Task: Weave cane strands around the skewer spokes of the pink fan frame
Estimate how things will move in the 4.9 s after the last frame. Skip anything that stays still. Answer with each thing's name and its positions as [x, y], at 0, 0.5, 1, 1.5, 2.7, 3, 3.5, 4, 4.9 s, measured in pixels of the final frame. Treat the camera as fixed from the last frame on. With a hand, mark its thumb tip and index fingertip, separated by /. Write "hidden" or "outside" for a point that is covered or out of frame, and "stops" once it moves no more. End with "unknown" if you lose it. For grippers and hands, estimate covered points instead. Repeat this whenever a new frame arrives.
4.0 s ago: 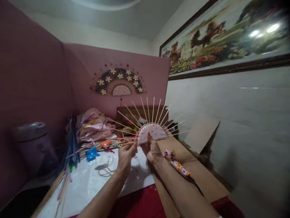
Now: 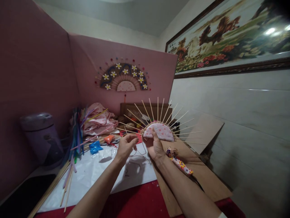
pink fan frame with skewer spokes: [158, 130] [155, 131] [155, 132] [154, 132] [149, 133] [150, 133] [152, 131] [155, 131] [148, 133]
thin tan cane strand: [142, 147] [139, 148] [139, 148] [139, 149] [132, 151] [132, 152] [129, 144] [122, 136] [122, 139]
left hand: [140, 138]/[139, 138] [141, 139]/[139, 139] [140, 136]/[139, 139] [141, 137]/[140, 139] [133, 140]/[136, 137] [133, 138]/[134, 137] [129, 135]/[128, 135] [117, 128]/[114, 135] [117, 130]/[116, 134]
right hand: [152, 129]/[151, 129] [148, 131]/[147, 132] [149, 131]/[147, 130] [149, 131]/[146, 130] [143, 135]/[141, 135] [143, 134]/[141, 136] [146, 132]/[146, 134] [148, 131]/[147, 132] [144, 135]/[141, 137]

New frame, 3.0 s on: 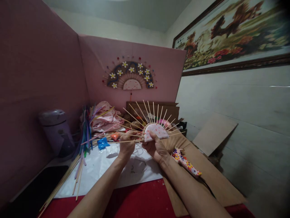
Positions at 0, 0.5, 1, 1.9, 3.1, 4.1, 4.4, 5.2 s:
pink fan frame with skewer spokes: [155, 131] [158, 129] [161, 129] [154, 130] [151, 132] [147, 126] [126, 124] [114, 127]
thin tan cane strand: [138, 149] [135, 141] [128, 133] [128, 136] [131, 142] [138, 143] [141, 143] [137, 147]
left hand: [138, 136]/[140, 135] [135, 132]/[134, 132] [123, 125]/[120, 131] [123, 127]/[122, 131] [129, 133]/[128, 132] [152, 141]/[149, 127] [137, 127]/[137, 125] [126, 131]/[124, 127]
right hand: [149, 132]/[147, 133] [152, 130]/[151, 132] [154, 129]/[153, 130] [149, 133]/[147, 134] [145, 135]/[144, 134] [142, 136]/[145, 125] [144, 138]/[143, 125] [147, 136]/[144, 135]

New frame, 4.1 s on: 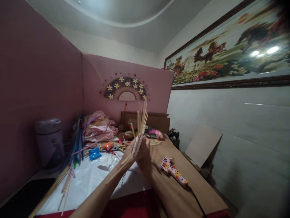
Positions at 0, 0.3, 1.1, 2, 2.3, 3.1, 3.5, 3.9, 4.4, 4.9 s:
pink fan frame with skewer spokes: [139, 136] [120, 134] [108, 136] [111, 128] [110, 123] [122, 136] [124, 145] [125, 145] [121, 144] [114, 144]
thin tan cane strand: [131, 152] [134, 153] [129, 157] [137, 149] [138, 144] [139, 150] [140, 150] [140, 150] [141, 150] [141, 146]
left hand: [144, 150]/[141, 137] [130, 137]/[130, 135] [120, 141]/[118, 137] [120, 134]/[119, 131] [120, 129]/[119, 127] [127, 139]/[129, 137] [130, 147]/[132, 148] [130, 148]/[134, 149] [128, 149]/[129, 147] [124, 148]/[124, 145]
right hand: [135, 145]/[138, 135] [137, 147]/[136, 135] [139, 146]/[136, 145] [146, 139]/[147, 141] [151, 137]/[151, 140] [150, 156]/[146, 156] unknown

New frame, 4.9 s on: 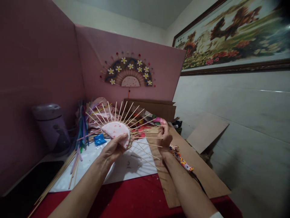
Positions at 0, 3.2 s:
pink fan frame with skewer spokes: [117, 131] [124, 134]
right hand: [161, 126]/[159, 127] [157, 137]/[156, 139]

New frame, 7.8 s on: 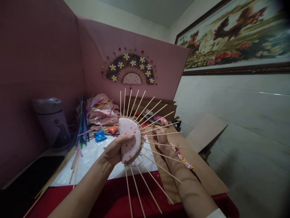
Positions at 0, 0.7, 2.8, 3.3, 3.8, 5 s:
pink fan frame with skewer spokes: [131, 139] [125, 134] [134, 147] [134, 146] [128, 141] [126, 140]
thin tan cane strand: hidden [148, 128] hidden hidden [150, 129] [140, 140]
left hand: [134, 137]/[137, 136] [128, 133]/[129, 130] [136, 142]/[138, 142] [136, 142]/[138, 140] [131, 137]/[132, 135] [128, 135]/[130, 134]

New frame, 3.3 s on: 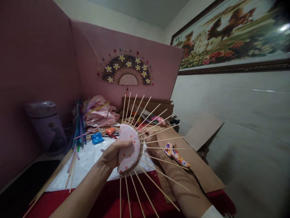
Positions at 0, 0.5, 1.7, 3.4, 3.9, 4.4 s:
pink fan frame with skewer spokes: [130, 147] [125, 143] [122, 141] [130, 150] [132, 150] [128, 147]
thin tan cane strand: hidden [147, 129] [136, 140] hidden hidden [147, 132]
left hand: [132, 143]/[134, 141] [127, 138]/[129, 136] [124, 137]/[126, 135] [133, 146]/[136, 145] [133, 142]/[137, 142] [130, 141]/[135, 142]

